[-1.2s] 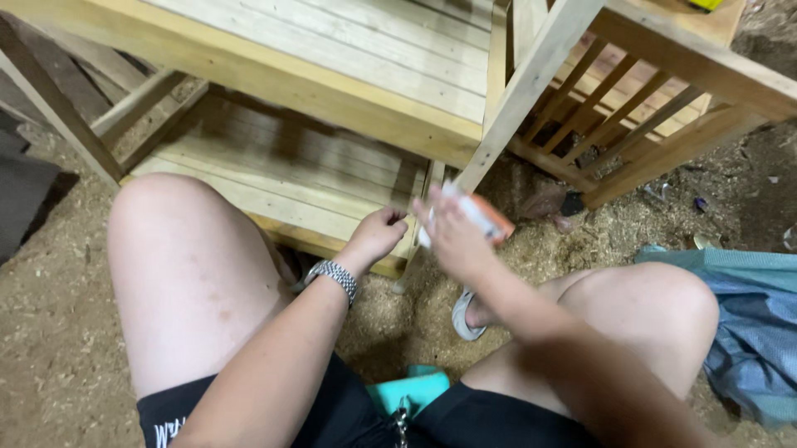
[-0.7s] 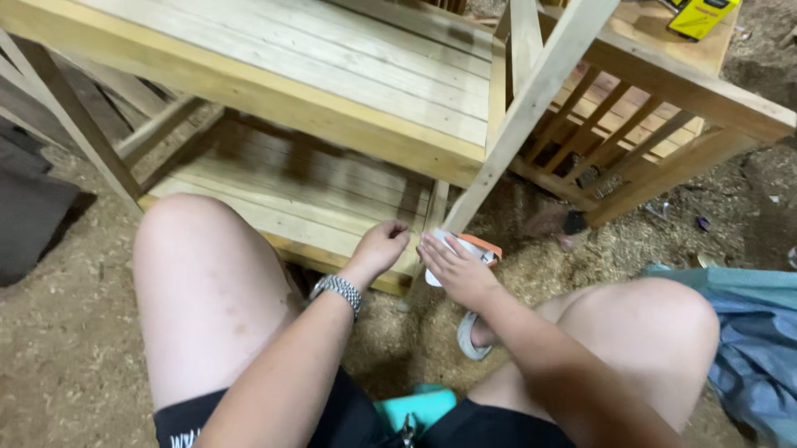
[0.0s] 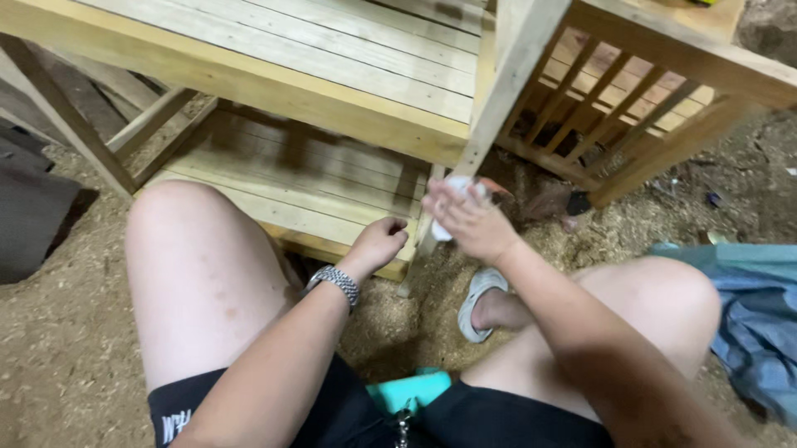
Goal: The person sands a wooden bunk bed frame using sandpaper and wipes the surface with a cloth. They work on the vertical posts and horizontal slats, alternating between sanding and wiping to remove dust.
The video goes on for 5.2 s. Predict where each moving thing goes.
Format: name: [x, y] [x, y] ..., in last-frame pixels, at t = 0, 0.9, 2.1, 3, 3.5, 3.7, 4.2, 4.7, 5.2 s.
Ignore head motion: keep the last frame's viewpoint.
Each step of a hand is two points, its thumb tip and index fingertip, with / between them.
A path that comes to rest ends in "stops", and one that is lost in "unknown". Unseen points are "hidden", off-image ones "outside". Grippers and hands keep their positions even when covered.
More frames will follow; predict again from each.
orange sandpaper with white backing: [461, 199] [435, 266] [433, 260] [449, 240] [444, 249] [444, 246] [474, 261] [441, 289] [435, 259]
left hand: [409, 228]/[406, 220] [415, 226]/[411, 216] [411, 233]/[407, 224] [415, 235]/[411, 226] [417, 234]/[415, 226] [418, 231]/[415, 222] [446, 239]/[450, 236] [437, 276]/[444, 280] [407, 245]/[402, 238]
right hand: [461, 229]/[423, 200] [430, 233]/[445, 210] [441, 222]/[467, 195] [449, 211]/[456, 183] [451, 208]/[459, 182] [445, 204]/[454, 183] [480, 261]/[470, 241] [422, 310]/[466, 251] [435, 252]/[447, 247]

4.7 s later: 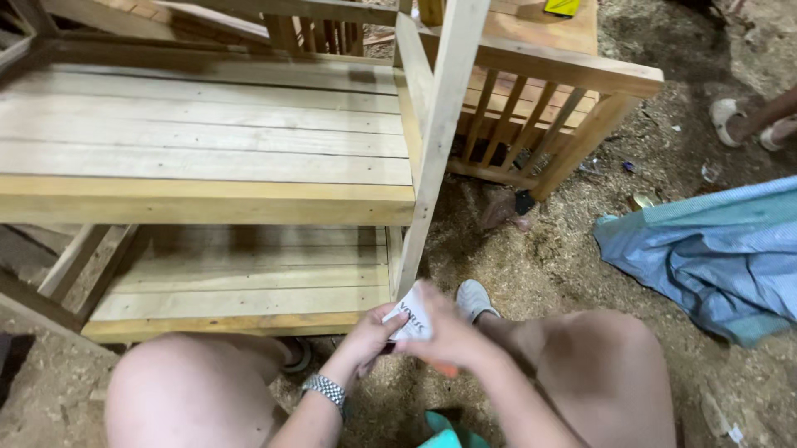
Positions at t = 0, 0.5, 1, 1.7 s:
orange sandpaper with white backing: [416, 324] [403, 294] [400, 291] [404, 299]
left hand: [409, 313]/[417, 314] [373, 291]/[366, 285] [366, 299]/[363, 293] [371, 300]/[369, 293]
right hand: [404, 350]/[428, 281] [401, 287]/[411, 279] [396, 274]/[399, 270] [398, 281]/[409, 281]

